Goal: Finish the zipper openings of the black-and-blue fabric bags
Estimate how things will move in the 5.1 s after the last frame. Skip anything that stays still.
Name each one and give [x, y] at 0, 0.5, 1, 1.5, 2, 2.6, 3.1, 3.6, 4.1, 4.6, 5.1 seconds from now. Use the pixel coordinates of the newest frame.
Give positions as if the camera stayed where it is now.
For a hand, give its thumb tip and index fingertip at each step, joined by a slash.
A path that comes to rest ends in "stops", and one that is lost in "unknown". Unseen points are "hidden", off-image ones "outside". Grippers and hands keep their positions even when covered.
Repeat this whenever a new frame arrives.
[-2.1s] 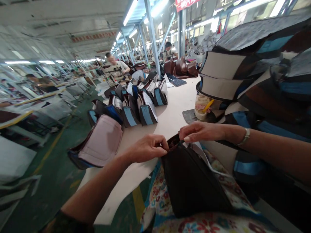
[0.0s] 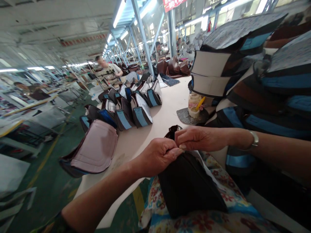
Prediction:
black-and-blue bag with plain white panel: [190, 178] [190, 175] [180, 174] [177, 173] [182, 174] [181, 174] [182, 173] [181, 171] [183, 173] stops
left hand: [183, 151]/[171, 161] [175, 151]/[176, 159] [170, 144]/[170, 148] [167, 149]/[169, 152] [171, 149]/[165, 160] [172, 154]/[169, 158] [176, 155]/[172, 158] [175, 154]/[173, 158] [177, 155]/[175, 155] stops
right hand: [182, 148]/[185, 151] [180, 141]/[185, 150] [163, 143]/[167, 145] [173, 147]/[167, 146] [173, 146]/[176, 148] [175, 148]/[171, 149] [174, 147]/[177, 147] [176, 148]/[171, 145] [176, 148]/[177, 150] [175, 144]/[171, 145] [179, 147]/[178, 150]

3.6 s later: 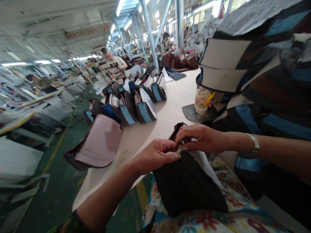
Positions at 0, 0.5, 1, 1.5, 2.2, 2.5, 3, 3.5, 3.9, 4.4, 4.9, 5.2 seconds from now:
black-and-blue bag with plain white panel: [190, 176] [191, 177] [192, 177] [192, 177] [191, 175] [193, 176] [195, 177] [196, 185] [191, 181] [170, 143] [187, 181] [202, 180]
left hand: [183, 156]/[180, 160] [185, 157]/[183, 157] [185, 158]/[183, 158] [186, 159]/[184, 158] [181, 142]/[181, 155] [186, 153]/[183, 158] [186, 154]/[178, 161] [175, 157]/[162, 168] [164, 155]/[158, 164] [182, 137]/[177, 135] [175, 142]/[176, 148] [197, 159]/[196, 150]
right hand: [184, 149]/[178, 146] [184, 149]/[184, 150] [183, 145]/[178, 145] [187, 147]/[186, 151] [187, 145]/[187, 148] [195, 145]/[191, 147] [185, 152]/[191, 152] [184, 158]/[190, 157] [191, 137]/[189, 143] [178, 146]/[183, 144] [205, 160]/[200, 152] [208, 162]/[201, 147]

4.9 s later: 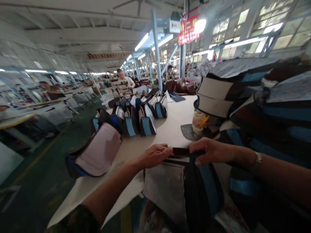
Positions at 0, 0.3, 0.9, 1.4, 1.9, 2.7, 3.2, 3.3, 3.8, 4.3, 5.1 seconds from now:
black-and-blue bag with plain white panel: [182, 188] [195, 184] [195, 179] [194, 181] [194, 186] [204, 185] [185, 188] [185, 187] [187, 190] [190, 188] [190, 186]
left hand: [174, 151]/[174, 159] [191, 164]/[191, 159] [193, 158]/[193, 159] [190, 157]/[193, 162] [197, 160]/[195, 169] [178, 151]/[176, 157] [171, 156]/[176, 154] [179, 157]/[179, 158] [183, 158]/[180, 161] [187, 157]/[181, 161] [179, 152]/[179, 159]
right hand: [198, 168]/[195, 163] [200, 168]/[195, 157] [199, 160]/[195, 156] [195, 155]/[195, 156] [201, 163]/[202, 166] [189, 147]/[190, 150] [186, 159]/[181, 151] [186, 160]/[181, 150] [188, 159]/[184, 152] [189, 153]/[187, 155] [188, 149]/[187, 150]

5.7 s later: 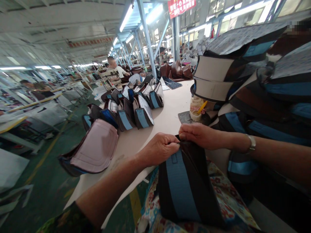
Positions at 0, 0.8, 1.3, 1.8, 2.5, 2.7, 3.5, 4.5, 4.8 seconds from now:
left hand: [176, 147]/[173, 154] [175, 148]/[172, 155] [180, 149]/[181, 152] [185, 151]/[184, 156] [185, 152]/[174, 158] [185, 153]/[175, 159] [187, 155]/[172, 159] [190, 156]/[184, 161] [196, 158]/[181, 162]
right hand: [182, 135]/[186, 140] [185, 140]/[184, 144] [190, 142]/[186, 140] [189, 147]/[183, 146] [188, 145]/[186, 146] [188, 147]/[185, 149] [183, 150]/[185, 151] [190, 152]/[191, 153] [183, 139]/[186, 143]

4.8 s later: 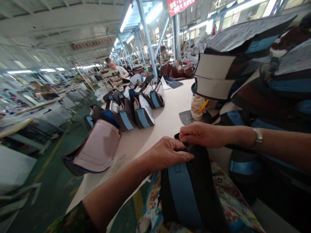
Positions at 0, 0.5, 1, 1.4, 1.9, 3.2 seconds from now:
left hand: [195, 158]/[180, 162] [190, 154]/[181, 158] [195, 159]/[179, 161] [193, 157]/[179, 161] [191, 156]/[179, 162] [184, 154]/[180, 161]
right hand: [183, 139]/[185, 143] [191, 148]/[187, 147] [184, 142]/[185, 146] [185, 148]/[188, 151] [187, 142]/[184, 144] [189, 150]/[187, 152]

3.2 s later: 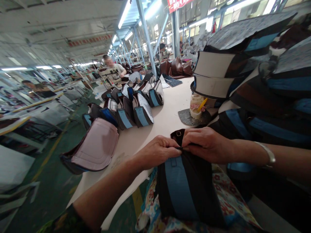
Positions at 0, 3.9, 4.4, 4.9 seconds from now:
black-and-blue bag with plain white panel: [188, 180] outside outside outside
left hand: [182, 152]/[178, 159] [295, 224]/outside [226, 159]/[225, 147] [150, 137]/[152, 134]

